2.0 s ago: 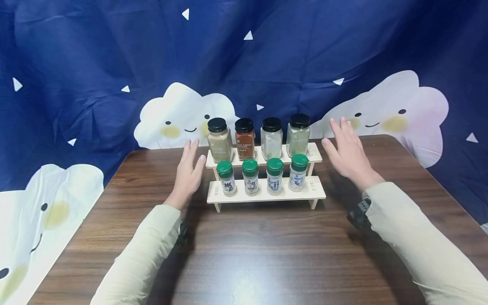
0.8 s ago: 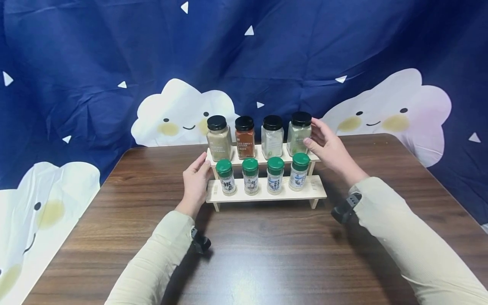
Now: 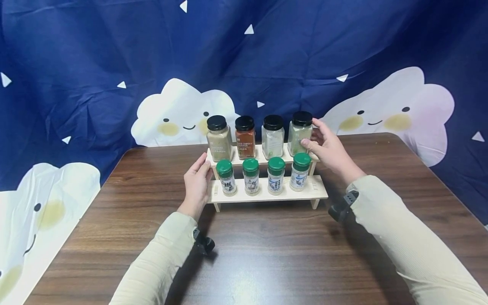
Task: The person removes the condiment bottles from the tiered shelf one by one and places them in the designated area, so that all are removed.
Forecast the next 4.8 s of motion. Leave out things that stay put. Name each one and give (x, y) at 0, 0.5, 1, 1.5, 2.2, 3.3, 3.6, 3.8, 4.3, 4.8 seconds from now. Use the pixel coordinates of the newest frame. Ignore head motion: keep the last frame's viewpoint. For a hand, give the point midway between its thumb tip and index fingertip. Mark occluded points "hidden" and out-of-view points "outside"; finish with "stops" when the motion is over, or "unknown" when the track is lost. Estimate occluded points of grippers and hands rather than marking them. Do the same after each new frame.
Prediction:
black-lidded jar of green spice: (300, 134) (300, 134) (300, 134) (304, 132) (323, 128) (350, 138) (348, 143) (346, 147) (344, 155) (347, 161)
right hand: (310, 129) (308, 130) (308, 130) (312, 128) (332, 125) (358, 137) (357, 143) (356, 146) (354, 155) (357, 160)

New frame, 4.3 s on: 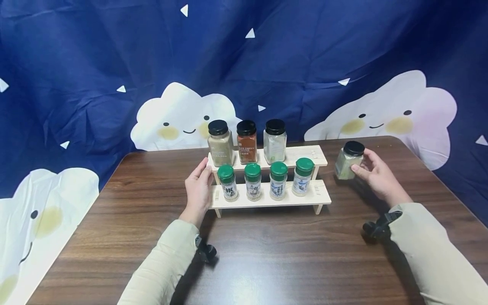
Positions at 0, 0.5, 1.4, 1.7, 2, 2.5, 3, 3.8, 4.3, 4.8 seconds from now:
right hand: (357, 158) (360, 163) (362, 165) (364, 161) (381, 142) (352, 114) (304, 121) (282, 137) stops

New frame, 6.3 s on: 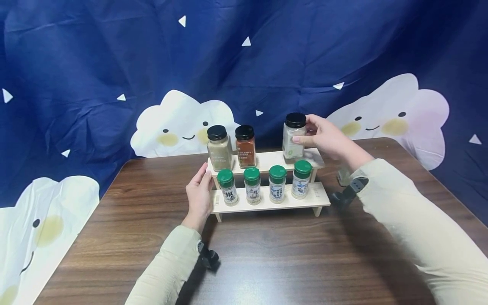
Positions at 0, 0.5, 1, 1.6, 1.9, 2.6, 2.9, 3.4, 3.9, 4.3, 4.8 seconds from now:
black-lidded jar of white seasoning: (294, 136) (319, 132) (343, 134) (375, 135) (390, 138) (388, 156) (386, 160) (379, 166) stops
right hand: (299, 133) (324, 130) (349, 131) (380, 132) (395, 136) (395, 155) (392, 160) (385, 165) (383, 168) (383, 168) (386, 164)

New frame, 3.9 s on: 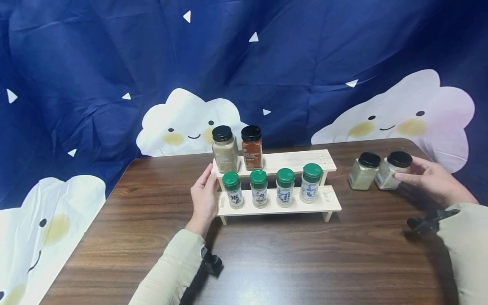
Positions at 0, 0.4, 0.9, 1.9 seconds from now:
right hand: (400, 171) (400, 172) (403, 167) (354, 112)

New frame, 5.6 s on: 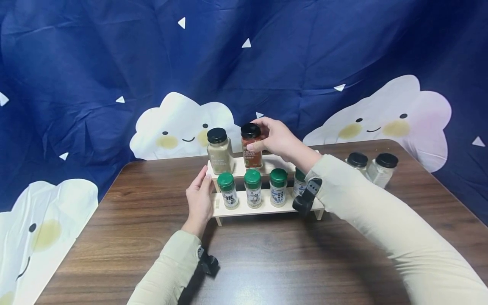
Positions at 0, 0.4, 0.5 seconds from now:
black-lidded jar of red spice: (252, 146) (264, 136) (268, 134)
right hand: (255, 138) (268, 128) (271, 126)

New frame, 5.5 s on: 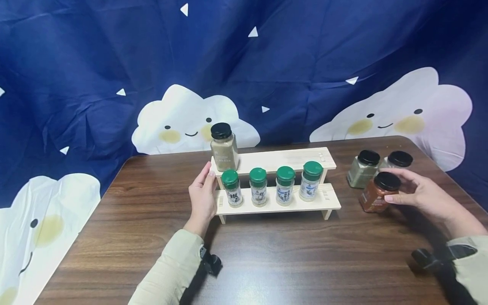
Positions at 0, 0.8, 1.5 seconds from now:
right hand: (388, 184) (382, 130) (313, 108)

